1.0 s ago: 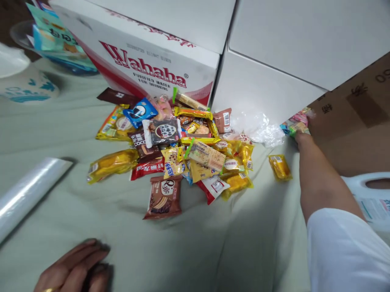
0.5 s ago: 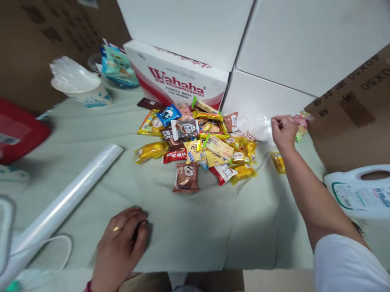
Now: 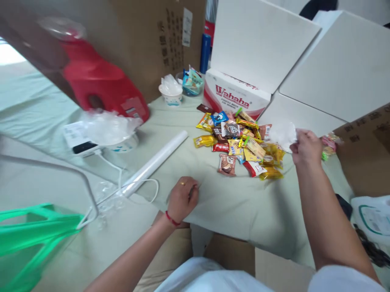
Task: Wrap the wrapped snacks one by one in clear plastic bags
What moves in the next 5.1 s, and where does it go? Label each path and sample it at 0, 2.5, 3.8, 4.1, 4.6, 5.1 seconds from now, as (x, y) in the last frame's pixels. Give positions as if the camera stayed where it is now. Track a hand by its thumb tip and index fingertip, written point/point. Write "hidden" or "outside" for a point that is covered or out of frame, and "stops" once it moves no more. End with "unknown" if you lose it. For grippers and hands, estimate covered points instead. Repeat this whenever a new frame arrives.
clear plastic wrap sheet: (288, 136) (263, 194) hidden (244, 180) (220, 189) (233, 196)
clear plastic bowl: (190, 84) (186, 63) (301, 191) (340, 178) (329, 146) (329, 149)
bunch of blue and teal snack packets: (193, 80) (191, 57) (237, 127) stops
left hand: (195, 187)/(198, 187) (193, 75)/(194, 77) (281, 186)/(281, 187) (265, 202)/(270, 194) (234, 209)/(242, 203) (229, 191)/(235, 188)
right hand: (290, 133)/(290, 136) (270, 199)/(268, 189) (320, 222)/(309, 211) (343, 192)/(338, 191) (322, 148)/(320, 148) (297, 171)/(292, 169)

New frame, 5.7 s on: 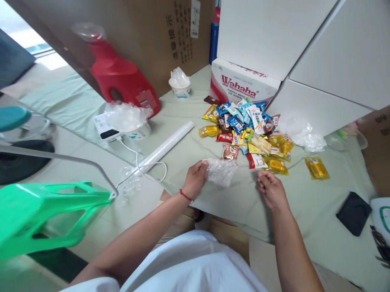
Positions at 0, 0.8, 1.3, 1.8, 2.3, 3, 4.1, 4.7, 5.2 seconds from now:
clear plastic wrap sheet: (222, 172) (233, 192) (226, 186) (244, 189) (247, 190) (237, 196) (231, 208) (236, 191) (222, 182)
left hand: (210, 160)/(206, 172) (221, 173)/(217, 176) (207, 165)/(201, 160) (213, 166)/(207, 170) (221, 168)/(213, 170) (213, 170)/(205, 171) (216, 173)/(211, 175) (206, 160)/(201, 167) (203, 164)/(200, 170)
right hand: (258, 173)/(257, 175) (256, 178)/(255, 173) (252, 181)/(250, 177) (264, 184)/(269, 176) (268, 187)/(275, 178) (251, 187)/(248, 189) (251, 202)/(249, 206) (291, 161)/(282, 169) (246, 186)/(253, 183)

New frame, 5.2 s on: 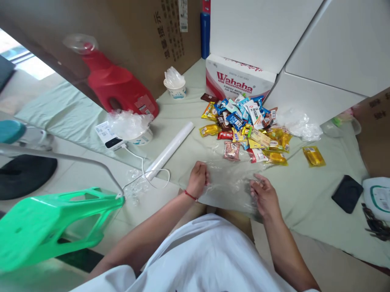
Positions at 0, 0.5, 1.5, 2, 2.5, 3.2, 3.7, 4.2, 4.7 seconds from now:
clear plastic wrap sheet: (230, 180) (239, 180) (234, 191) (234, 191) (246, 184) (237, 189) (237, 187) (234, 191) (233, 194)
wafer packet with green ends: (260, 138) (260, 138) (265, 135) (230, 177) (234, 179) stops
left hand: (208, 163)/(206, 169) (211, 163)/(216, 160) (212, 184)/(218, 175) (214, 188)/(218, 175) (234, 194)/(239, 186) (211, 166)/(211, 175) (204, 167)/(211, 159) (215, 177)/(223, 178) (219, 173)/(223, 164)
right hand: (250, 180)/(255, 175) (257, 189)/(260, 187) (272, 139)/(269, 134) (240, 177)/(237, 171) (223, 203)/(216, 193) (220, 206)/(217, 195) (211, 197)/(205, 193) unknown

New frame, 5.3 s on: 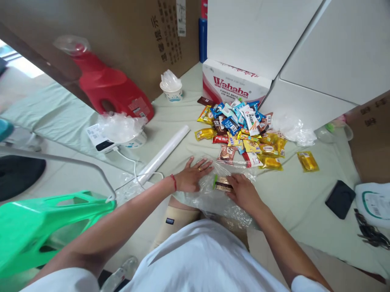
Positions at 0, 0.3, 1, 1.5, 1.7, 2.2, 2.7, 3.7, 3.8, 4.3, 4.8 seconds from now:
dark snack packet with red ends: hidden hidden hidden hidden hidden hidden hidden (224, 183) (221, 181) (235, 179) (225, 183)
slim yellow snack packet: hidden hidden hidden (263, 122) (259, 134) (253, 136) (262, 128) (258, 141) stops
left hand: (197, 188)/(215, 168) (200, 184)/(214, 167) (209, 179)/(214, 167) stops
right hand: (228, 193)/(226, 180) (228, 192)/(227, 179) (249, 149)/(247, 140) (260, 125)/(260, 122) (257, 120)/(258, 113) (255, 150)/(248, 146) (250, 137)/(249, 137) (228, 196)/(228, 187) (229, 193)/(227, 184) (237, 189)/(233, 173) (233, 198)/(230, 184)

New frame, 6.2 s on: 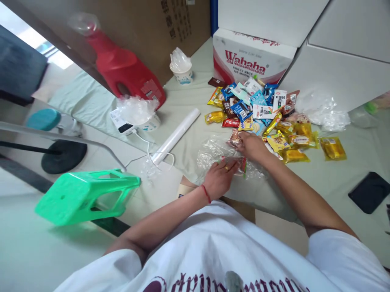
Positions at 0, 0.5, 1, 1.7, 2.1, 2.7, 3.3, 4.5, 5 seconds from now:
clear plastic wrap sheet: (229, 158) (220, 160) (221, 164) (220, 165) (225, 164) (235, 169) (247, 164) (370, 123) (374, 124)
wafer packet with green ends: (240, 170) (232, 168) (224, 167) (227, 168) (227, 167) (234, 172) (245, 161) (370, 123) (374, 124)
dark snack packet with red ends: (238, 165) (233, 165) (227, 162) (229, 164) (228, 162) (233, 166) (245, 167) hidden hidden
clear plastic wrap sheet: hidden hidden hidden hidden hidden hidden hidden (332, 119) (338, 124)
left hand: (230, 175)/(239, 166) (228, 172)/(235, 165) (208, 154)/(210, 146) (205, 156)/(205, 151) (217, 165)/(214, 168) (233, 167)/(224, 160) (247, 181)/(250, 173) (201, 167)/(206, 159) (200, 165)/(205, 162)
right hand: (238, 146)/(238, 138) (237, 166)/(229, 162) (237, 169)/(227, 166) (234, 181)/(228, 170) (232, 180)/(226, 171) (249, 171)/(250, 170) (250, 172)/(245, 165) outside (343, 119)/(340, 124)

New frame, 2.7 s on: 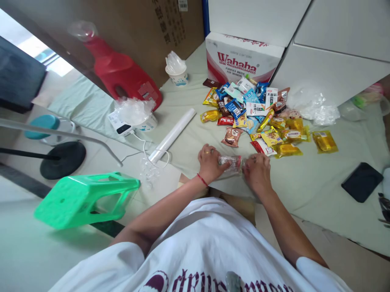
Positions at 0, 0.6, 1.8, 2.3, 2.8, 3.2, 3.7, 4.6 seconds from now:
clear plastic wrap sheet: (230, 165) (240, 159) (358, 116) stops
wafer packet with green ends: (230, 168) (239, 156) (358, 116) stops
dark snack packet with red ends: (230, 163) (240, 163) hidden hidden hidden hidden hidden hidden
clear plastic wrap sheet: hidden hidden (323, 115) (327, 118) (229, 157) (229, 156) (223, 161) (224, 154)
left hand: (229, 163)/(220, 157) (242, 176)/(245, 168) (198, 165)/(202, 157) (197, 163)/(201, 159) (223, 157)/(221, 160) (215, 157)/(214, 157) (207, 147)/(206, 148) (207, 155)/(206, 158)
right hand: (245, 167)/(246, 166) (244, 166)/(240, 160) (384, 103)/(378, 106) (330, 112)/(328, 118) (227, 157)/(232, 161) (230, 160)/(235, 149) (233, 159)/(231, 160) (245, 150)/(241, 147)

